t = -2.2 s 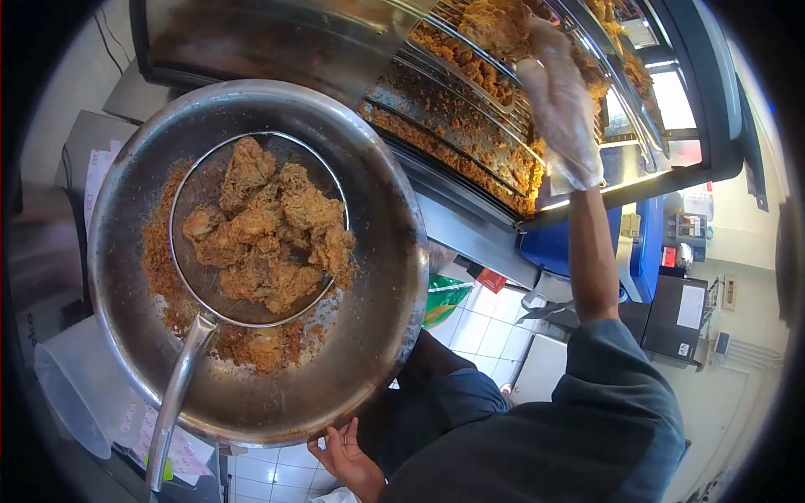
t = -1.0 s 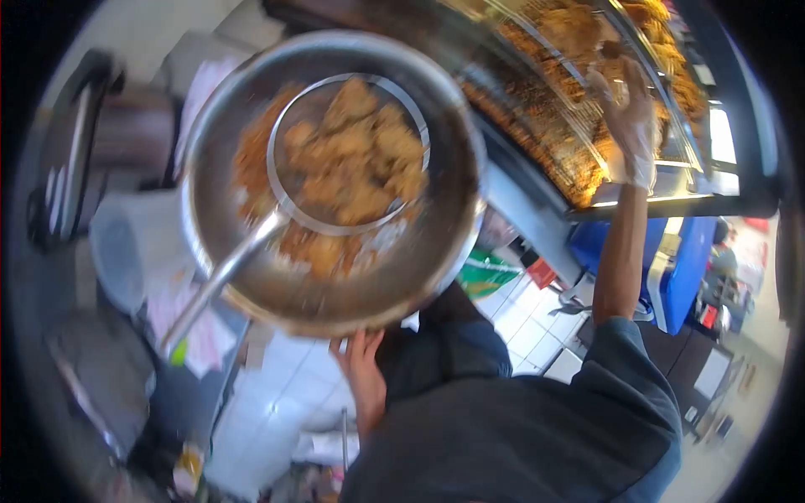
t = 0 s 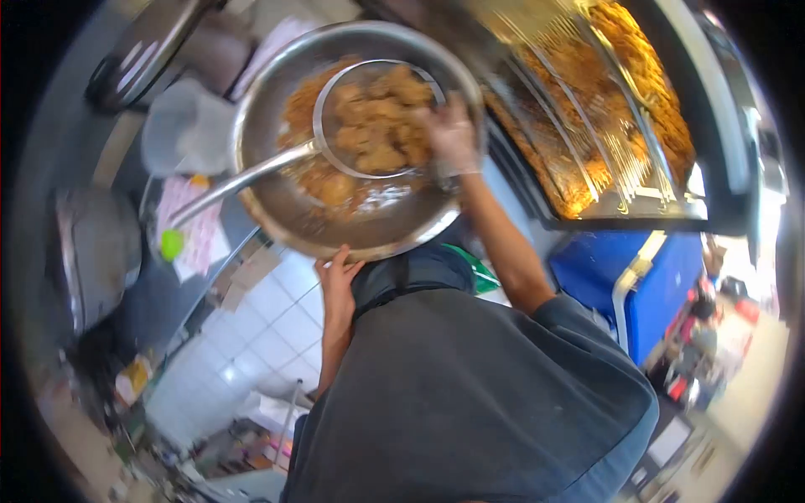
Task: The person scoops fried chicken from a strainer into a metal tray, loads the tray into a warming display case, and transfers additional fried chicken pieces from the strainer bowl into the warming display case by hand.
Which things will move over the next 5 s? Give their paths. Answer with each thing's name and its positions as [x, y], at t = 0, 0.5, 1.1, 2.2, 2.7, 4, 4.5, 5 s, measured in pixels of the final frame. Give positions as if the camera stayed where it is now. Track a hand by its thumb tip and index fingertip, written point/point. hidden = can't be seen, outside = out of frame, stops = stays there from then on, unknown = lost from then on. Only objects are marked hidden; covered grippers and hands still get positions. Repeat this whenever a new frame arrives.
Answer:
fried chicken piece: [428, 141] [420, 148] [429, 152] [432, 126] [428, 132] [589, 99] [631, 125] [641, 133]
right hand: [417, 115]/[453, 95] [406, 163]/[418, 130] [425, 149]/[431, 131] [415, 130]/[444, 116] [418, 135]/[441, 124] [541, 88]/[569, 79] [628, 122]/[645, 124] [634, 120]/[629, 93]

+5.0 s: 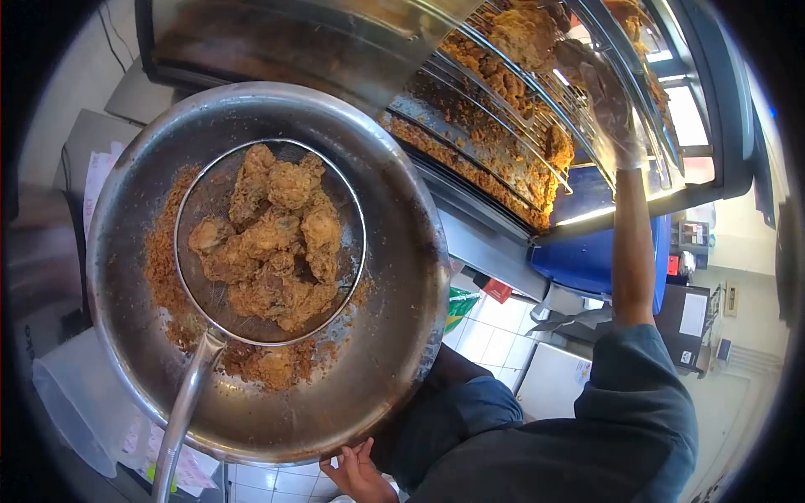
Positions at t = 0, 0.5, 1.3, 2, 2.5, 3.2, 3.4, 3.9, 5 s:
fried chicken piece: [570, 58] [562, 35] [570, 59] [570, 59] hidden hidden hidden hidden hidden
right hand: [599, 82]/[592, 52] [542, 58]/[543, 28] [586, 89]/[603, 69] [596, 83]/[603, 66] [557, 55]/[559, 41] [554, 60]/[568, 48] [580, 65]/[590, 63] [559, 83]/[567, 68] [578, 62]/[587, 50]

